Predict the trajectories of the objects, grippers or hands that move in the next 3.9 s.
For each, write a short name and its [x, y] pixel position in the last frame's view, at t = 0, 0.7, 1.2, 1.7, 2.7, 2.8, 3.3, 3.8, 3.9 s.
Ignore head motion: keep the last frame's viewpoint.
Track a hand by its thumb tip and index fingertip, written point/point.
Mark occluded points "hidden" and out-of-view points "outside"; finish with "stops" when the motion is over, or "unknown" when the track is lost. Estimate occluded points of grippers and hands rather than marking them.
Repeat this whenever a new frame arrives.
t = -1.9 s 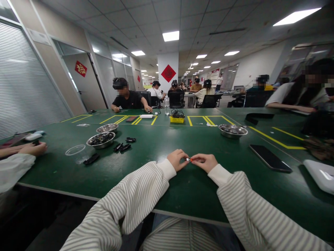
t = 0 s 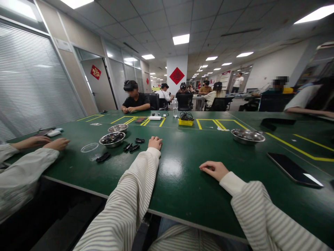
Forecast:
small dark red USB drive with silver plug: hidden [158, 144] hidden hidden [199, 165] stops
left hand: [161, 144]/[162, 141] [203, 172]/[203, 170] [160, 144]/[160, 142] [195, 168]/[195, 162] [200, 167]/[201, 164] stops
right hand: [202, 169]/[200, 169] [207, 164]/[203, 163] [203, 167]/[200, 162] [201, 169]/[199, 167] [202, 168]/[201, 166] stops

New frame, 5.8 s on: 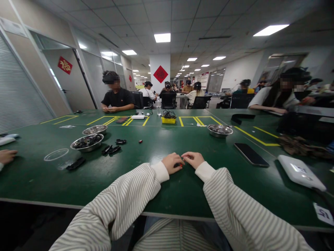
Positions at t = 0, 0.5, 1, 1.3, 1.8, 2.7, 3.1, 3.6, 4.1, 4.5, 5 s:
small dark red USB drive with silver plug: [140, 142] [156, 149] [175, 158] [178, 159] [178, 157] [178, 158] [178, 158] [173, 154] [160, 150] [152, 146] [143, 143]
left hand: [183, 168]/[186, 166] [146, 144]/[146, 142] [176, 161]/[179, 158] [178, 162]/[180, 158] [178, 160]/[180, 157] [180, 161]/[182, 158] [180, 161]/[181, 158] [175, 156]/[177, 154] [147, 144]/[148, 143] [146, 144]/[147, 138] [166, 153]/[166, 152]
right hand: [184, 158]/[181, 158] [181, 167]/[179, 164] [182, 163]/[180, 160] [182, 163]/[180, 160] [182, 161]/[181, 157] [182, 161]/[181, 159] stops

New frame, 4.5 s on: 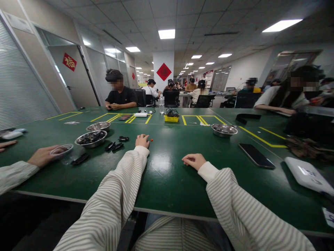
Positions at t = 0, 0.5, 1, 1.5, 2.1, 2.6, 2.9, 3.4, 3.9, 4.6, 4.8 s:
small dark red USB drive with silver plug: [155, 145] [145, 141] [145, 141] [159, 149] [182, 163] [182, 162] [181, 160] [182, 159] hidden hidden hidden
left hand: [148, 141]/[149, 136] [169, 152]/[169, 151] [173, 151]/[172, 147] [157, 146]/[157, 144] [183, 168]/[185, 162] [183, 166]/[182, 162] [184, 164]/[182, 161] [184, 162]/[184, 159] [161, 144]/[161, 143] [150, 140]/[150, 136] [154, 142]/[155, 142]

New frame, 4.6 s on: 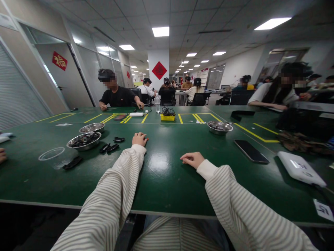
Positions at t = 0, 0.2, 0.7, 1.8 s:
left hand: [147, 139]/[147, 136] [151, 142]/[151, 142] [184, 169]/[185, 167] [176, 164]/[182, 158]

